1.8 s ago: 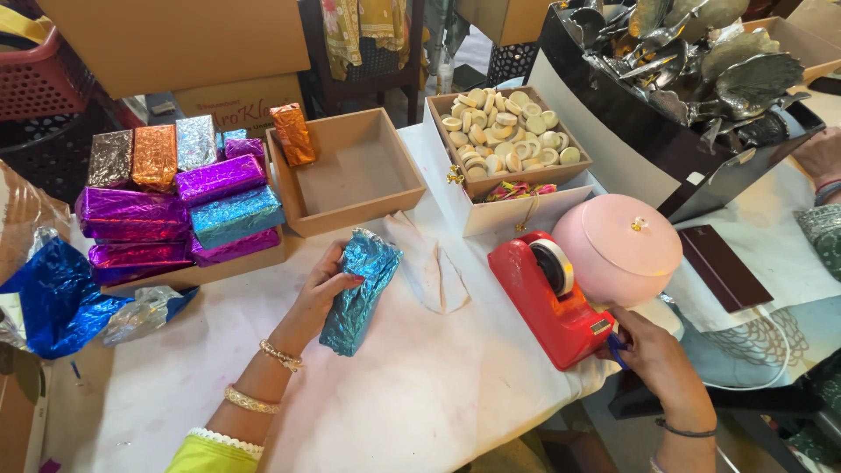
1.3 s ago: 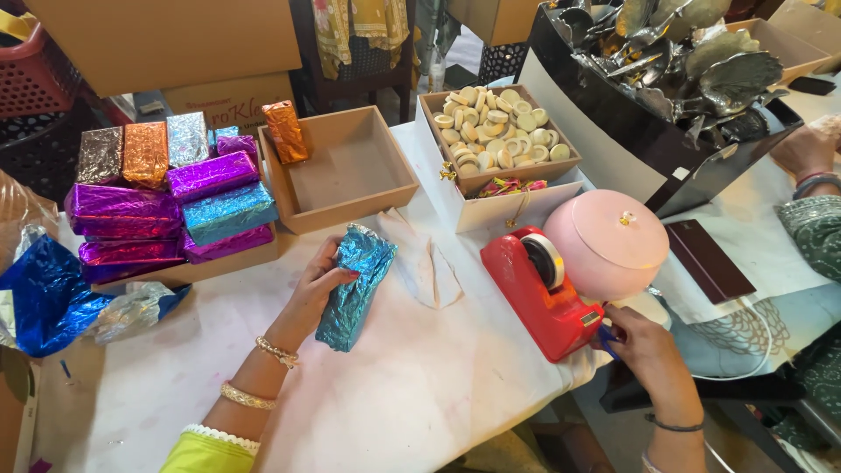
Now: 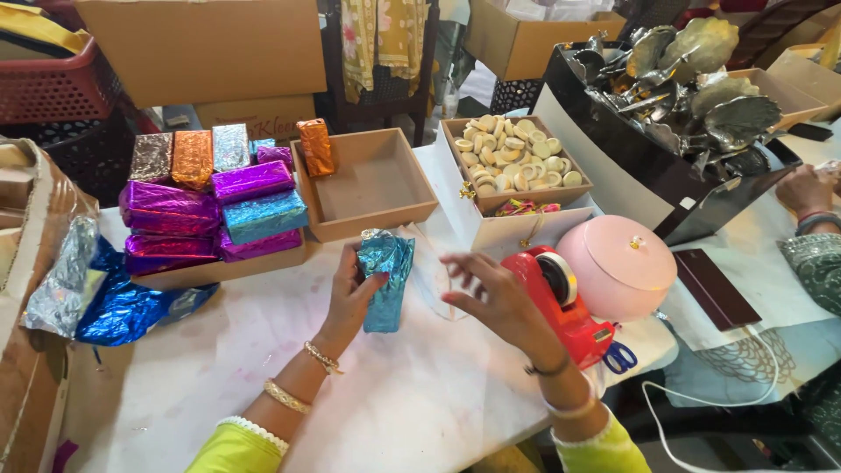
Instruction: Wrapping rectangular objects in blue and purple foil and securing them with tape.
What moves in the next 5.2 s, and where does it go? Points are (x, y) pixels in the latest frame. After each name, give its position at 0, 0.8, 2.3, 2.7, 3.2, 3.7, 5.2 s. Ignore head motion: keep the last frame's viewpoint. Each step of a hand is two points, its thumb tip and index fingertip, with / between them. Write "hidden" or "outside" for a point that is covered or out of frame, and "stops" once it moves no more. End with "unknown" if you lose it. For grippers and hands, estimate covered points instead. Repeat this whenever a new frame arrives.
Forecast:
left hand: (386, 274)/(377, 247) (387, 265)/(380, 253) (380, 270)/(376, 264) (393, 286)/(394, 270) (389, 290)/(395, 273) (391, 279)/(390, 264) (391, 282)/(391, 263)
right hand: (445, 297)/(445, 260) (400, 258)/(405, 247) (394, 272)/(394, 253) (402, 266)/(403, 237) (398, 255)/(391, 253) (401, 256)/(392, 244) (407, 286)/(398, 272)

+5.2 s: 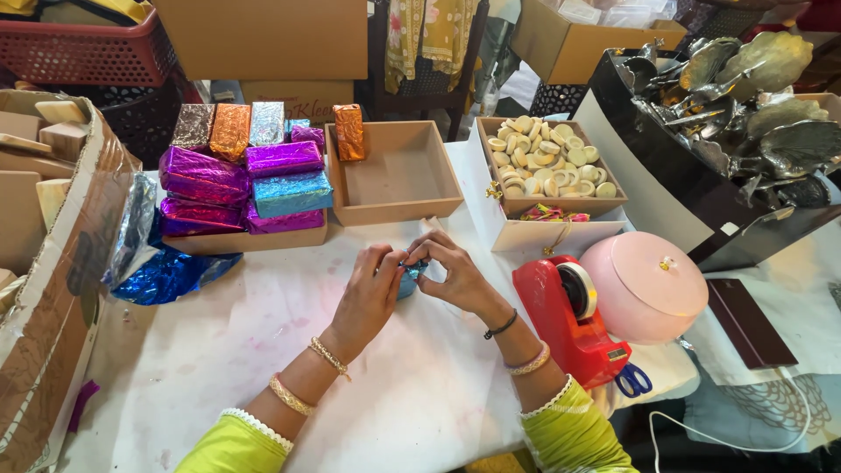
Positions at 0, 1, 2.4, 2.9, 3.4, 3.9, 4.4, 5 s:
left hand: (401, 272)/(403, 253) (399, 270)/(400, 260) (400, 269)/(397, 247) (396, 260)/(393, 238) (400, 260)/(402, 230) (404, 259)/(406, 227) (405, 257)/(398, 232) (405, 259)/(399, 230)
right hand: (418, 279)/(410, 263) (417, 276)/(413, 265) (413, 261)/(410, 235) (418, 253)/(412, 241) (413, 269)/(404, 242) (417, 250)/(418, 236) (424, 255)/(431, 238) (416, 262)/(416, 235)

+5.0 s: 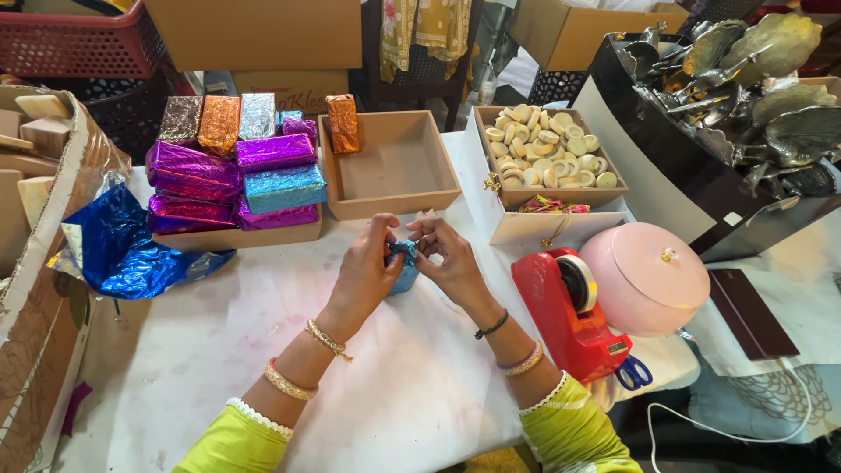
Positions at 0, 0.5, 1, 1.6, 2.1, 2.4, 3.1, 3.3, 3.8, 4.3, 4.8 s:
left hand: (401, 253)/(394, 223) (399, 255)/(392, 224) (399, 256)/(396, 232) (398, 259)/(397, 234) (395, 257)/(395, 236) (395, 256)/(395, 239) (396, 257)/(394, 244) (399, 263)/(398, 244) (400, 277)/(399, 249) (393, 271)/(394, 254) (393, 268)/(392, 262)
right hand: (412, 256)/(412, 228) (413, 257)/(405, 238) (413, 257)/(405, 240) (414, 262)/(406, 246) (412, 262)/(408, 248) (412, 262)/(406, 246) (411, 262)/(406, 248) (415, 261)/(408, 250) (413, 269)/(406, 254) stops

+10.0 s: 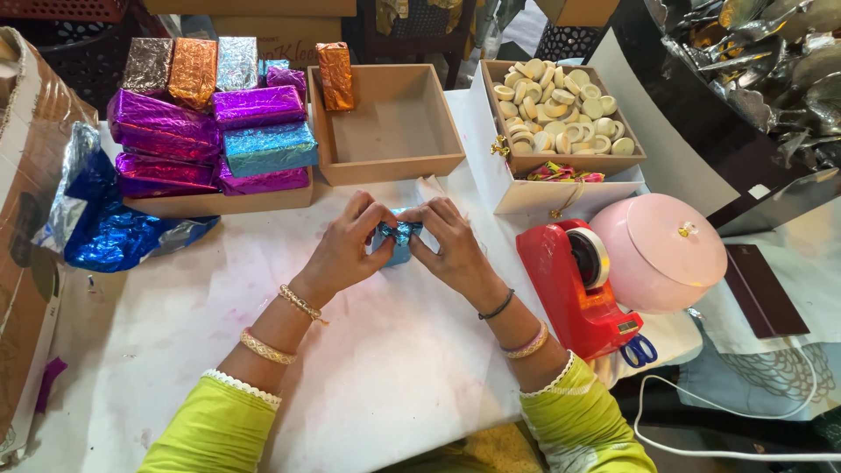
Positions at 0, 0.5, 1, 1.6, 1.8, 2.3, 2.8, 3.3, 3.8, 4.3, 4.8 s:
left hand: (389, 238)/(389, 223) (391, 230)/(386, 218) (385, 221)/(394, 215) (385, 224)/(397, 215) (384, 224)/(396, 213) (392, 229)/(393, 214) stops

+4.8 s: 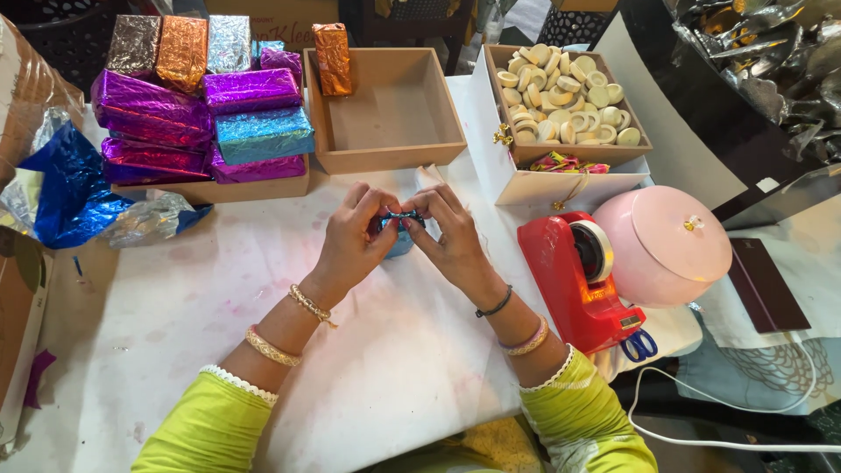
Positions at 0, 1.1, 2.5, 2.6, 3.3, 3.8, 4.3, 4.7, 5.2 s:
blue-handled scissors: (637, 344) (637, 344) (637, 344) (637, 344) (637, 344) (637, 344) (638, 345) (638, 346) (641, 362)
left hand: (393, 223)/(394, 210) (395, 222)/(396, 207) (394, 224)/(391, 199) (395, 226)/(391, 199) (398, 226)/(393, 197) (401, 224)/(390, 195) (402, 224)/(391, 191) stops
right hand: (407, 220)/(407, 206) (410, 220)/(410, 204) (411, 220)/(410, 203) (415, 216)/(412, 205) (420, 211)/(417, 203) (469, 184)/(470, 183) (641, 298)/(646, 296) (646, 341)/(650, 329) (636, 374)/(655, 338)

